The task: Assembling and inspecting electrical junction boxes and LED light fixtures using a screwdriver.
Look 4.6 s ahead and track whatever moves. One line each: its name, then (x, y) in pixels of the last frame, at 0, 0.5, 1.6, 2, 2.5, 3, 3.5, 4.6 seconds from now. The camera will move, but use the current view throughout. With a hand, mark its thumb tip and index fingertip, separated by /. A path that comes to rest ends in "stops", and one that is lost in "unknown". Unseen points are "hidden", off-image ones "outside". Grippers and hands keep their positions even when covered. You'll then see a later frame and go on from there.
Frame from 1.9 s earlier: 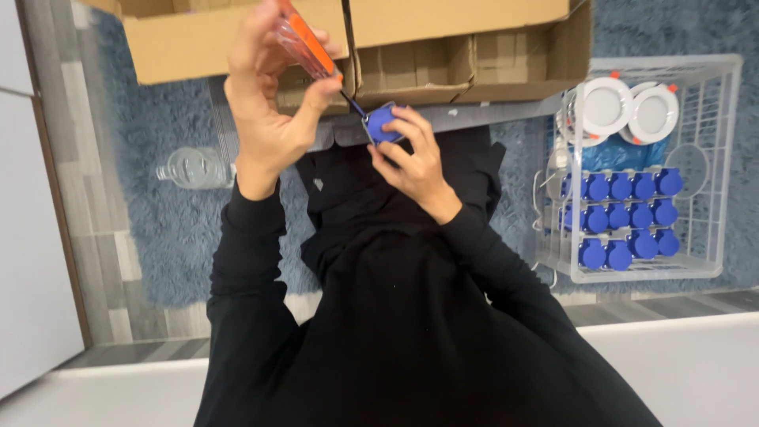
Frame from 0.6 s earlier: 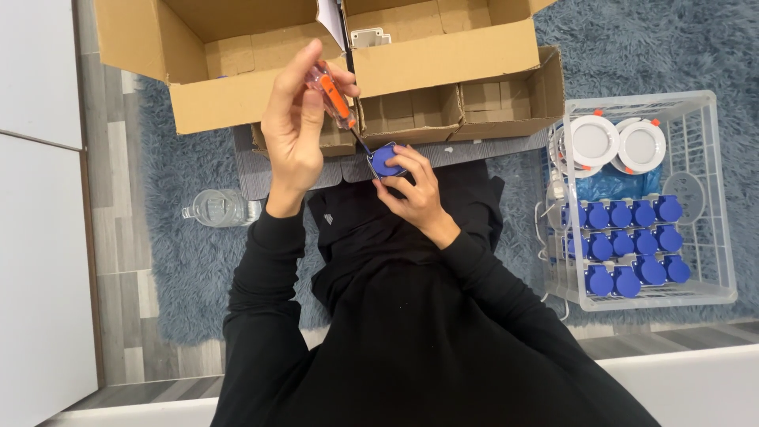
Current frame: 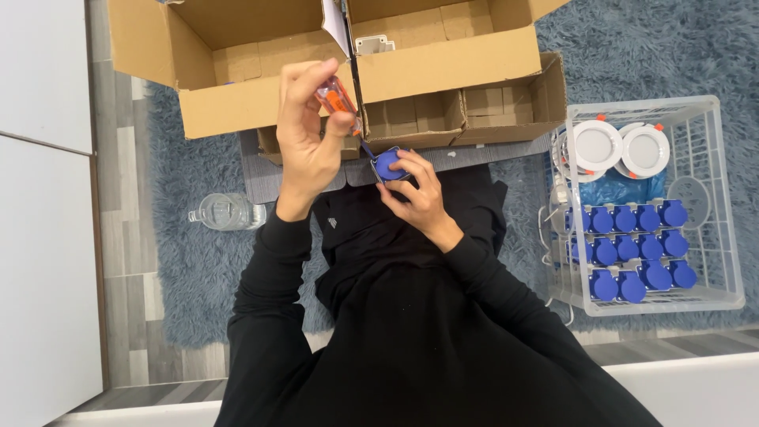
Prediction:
orange-handled screwdriver: (342, 107) (343, 107) (353, 121) (352, 122) (345, 119) (344, 115) (349, 118) (345, 106)
left hand: (355, 111)/(337, 64) (354, 102)/(334, 59) (341, 118)/(355, 77) (340, 116)/(355, 77) (359, 123)/(342, 77) (341, 120)/(338, 72) (335, 117)/(342, 75) (347, 119)/(332, 69)

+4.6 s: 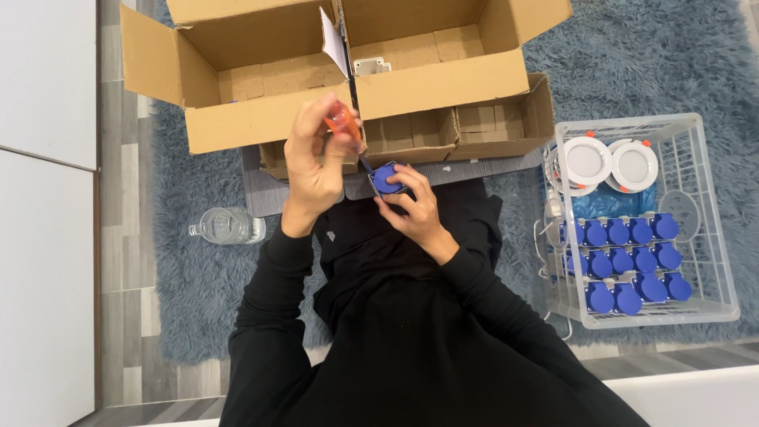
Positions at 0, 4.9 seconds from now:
orange-handled screwdriver: (346, 126) (395, 253)
left hand: (347, 137)/(334, 93) (390, 208)/(361, 178)
right hand: (375, 195)/(384, 196) (468, 198)/(456, 209)

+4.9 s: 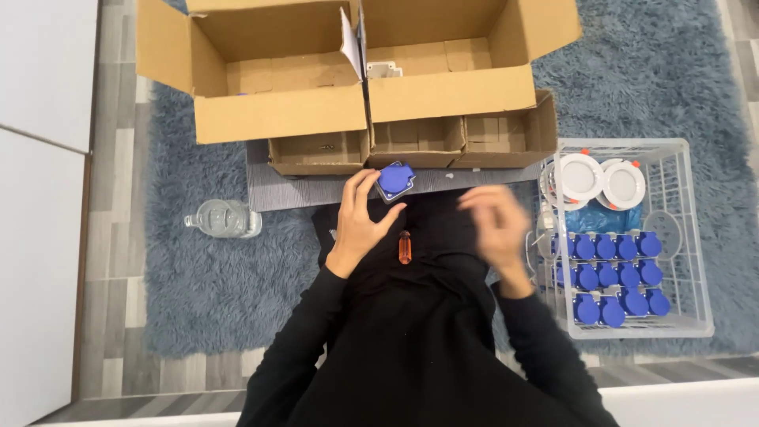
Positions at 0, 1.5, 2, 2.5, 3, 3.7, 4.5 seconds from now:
white junction box with blue socket lid: (395, 181) (411, 235) (417, 238) (409, 235) (410, 233) stops
left hand: (402, 203)/(378, 171) (406, 253)/(404, 204) (411, 256)/(411, 211) (410, 251)/(409, 212) (403, 238)/(408, 212) (402, 232)/(409, 207) (409, 244)/(408, 212)
right hand: (482, 198)/(468, 208) (409, 257)/(415, 216) (415, 262)/(419, 221) (411, 265)/(421, 207) (413, 255)/(416, 216) (415, 253)/(421, 213) (417, 252)/(424, 206)

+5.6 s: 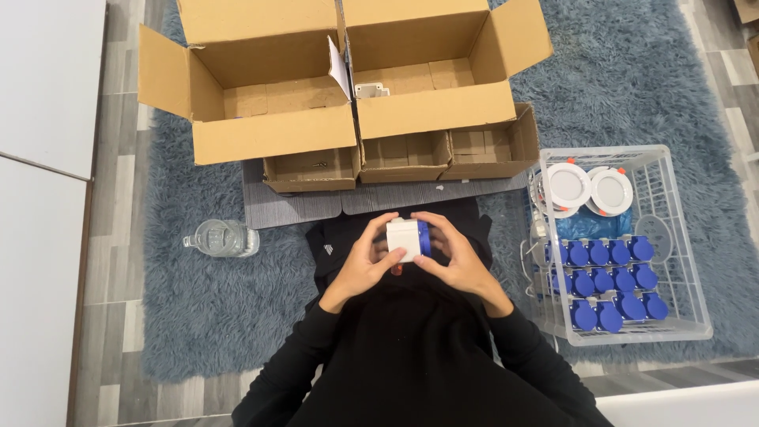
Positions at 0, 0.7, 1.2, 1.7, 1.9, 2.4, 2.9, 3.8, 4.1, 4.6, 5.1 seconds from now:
left hand: (403, 253)/(398, 214) (413, 266)/(404, 221) (397, 242)/(400, 216) (414, 258)/(411, 221) (415, 258)/(403, 211) (407, 252)/(401, 218) (410, 260)/(403, 221) (402, 250)/(398, 215) (409, 255)/(405, 222) (400, 247)/(400, 219) (405, 255)/(401, 221)
right hand: (414, 261)/(416, 216) (416, 258)/(418, 212) (412, 260)/(413, 223) (427, 240)/(421, 212) (421, 254)/(420, 213) (416, 263)/(413, 223) (421, 243)/(414, 221) (413, 261)/(415, 219) (412, 265)/(415, 216) (410, 261)/(411, 226) (422, 241)/(414, 213)

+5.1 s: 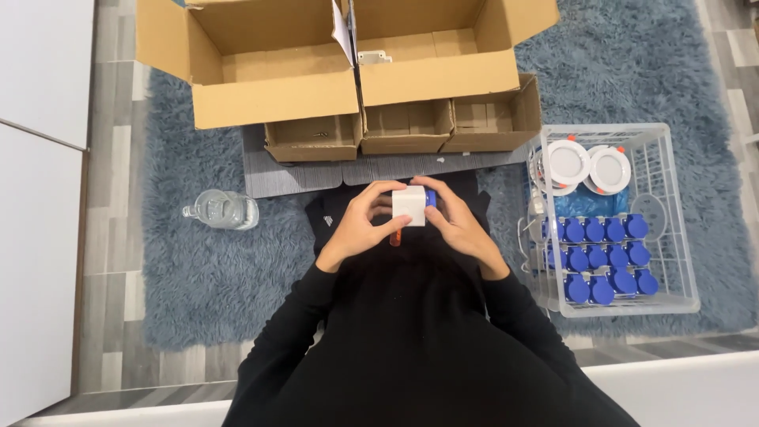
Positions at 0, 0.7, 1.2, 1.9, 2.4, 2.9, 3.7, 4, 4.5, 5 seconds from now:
white junction box with blue socket lid: (412, 205) (414, 206) (414, 207) (413, 209) (410, 205) (519, 189) (651, 290) hidden hidden hidden
left hand: (408, 221)/(404, 186) (411, 231)/(407, 192) (411, 232)/(407, 192) (403, 219)/(399, 180) (398, 205)/(405, 181) (415, 221)/(417, 201) (420, 236)/(422, 222) (415, 235)/(416, 221) (366, 126)/(369, 104) (287, 66)/(256, 49)
right hand: (425, 207)/(417, 179) (423, 213)/(417, 185) (419, 217)/(416, 187) (415, 229)/(419, 181) (415, 222)/(416, 186) (514, 208)/(533, 177) (650, 294)/(649, 280) (610, 263)/(624, 265) (612, 274)/(617, 270) (615, 234)/(632, 229)

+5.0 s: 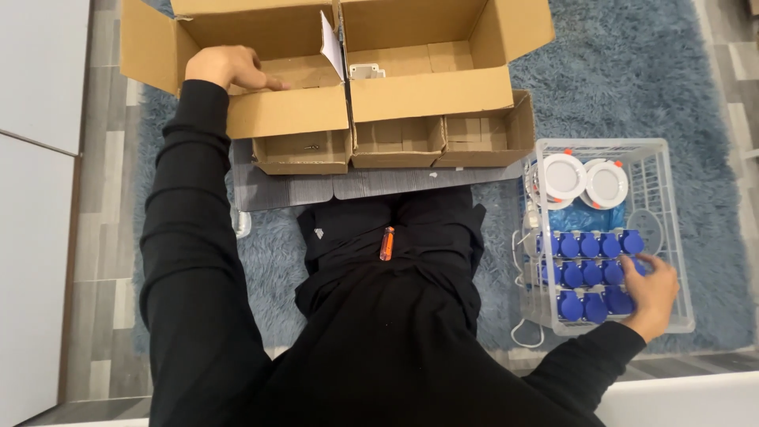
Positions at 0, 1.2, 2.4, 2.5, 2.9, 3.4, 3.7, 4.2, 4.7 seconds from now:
blue socket with black terminal back: hidden (324, 84) (400, 213) (400, 211) (401, 210) (401, 209) (399, 210) (399, 207) (397, 202)
left hand: (282, 88)/(251, 70) (348, 108)/(318, 68) (411, 225)/(410, 204) (412, 224)/(410, 202) (412, 224)/(410, 200) (411, 223)/(410, 200) (411, 222)/(409, 200) stops
right hand: (622, 261)/(639, 256) (483, 135)/(487, 145) (492, 156)/(508, 149) (489, 160)/(504, 151) (466, 168)/(478, 163) (469, 166)/(479, 161) (475, 168)/(487, 156) (500, 148)/(498, 144) (461, 94)/(467, 89)

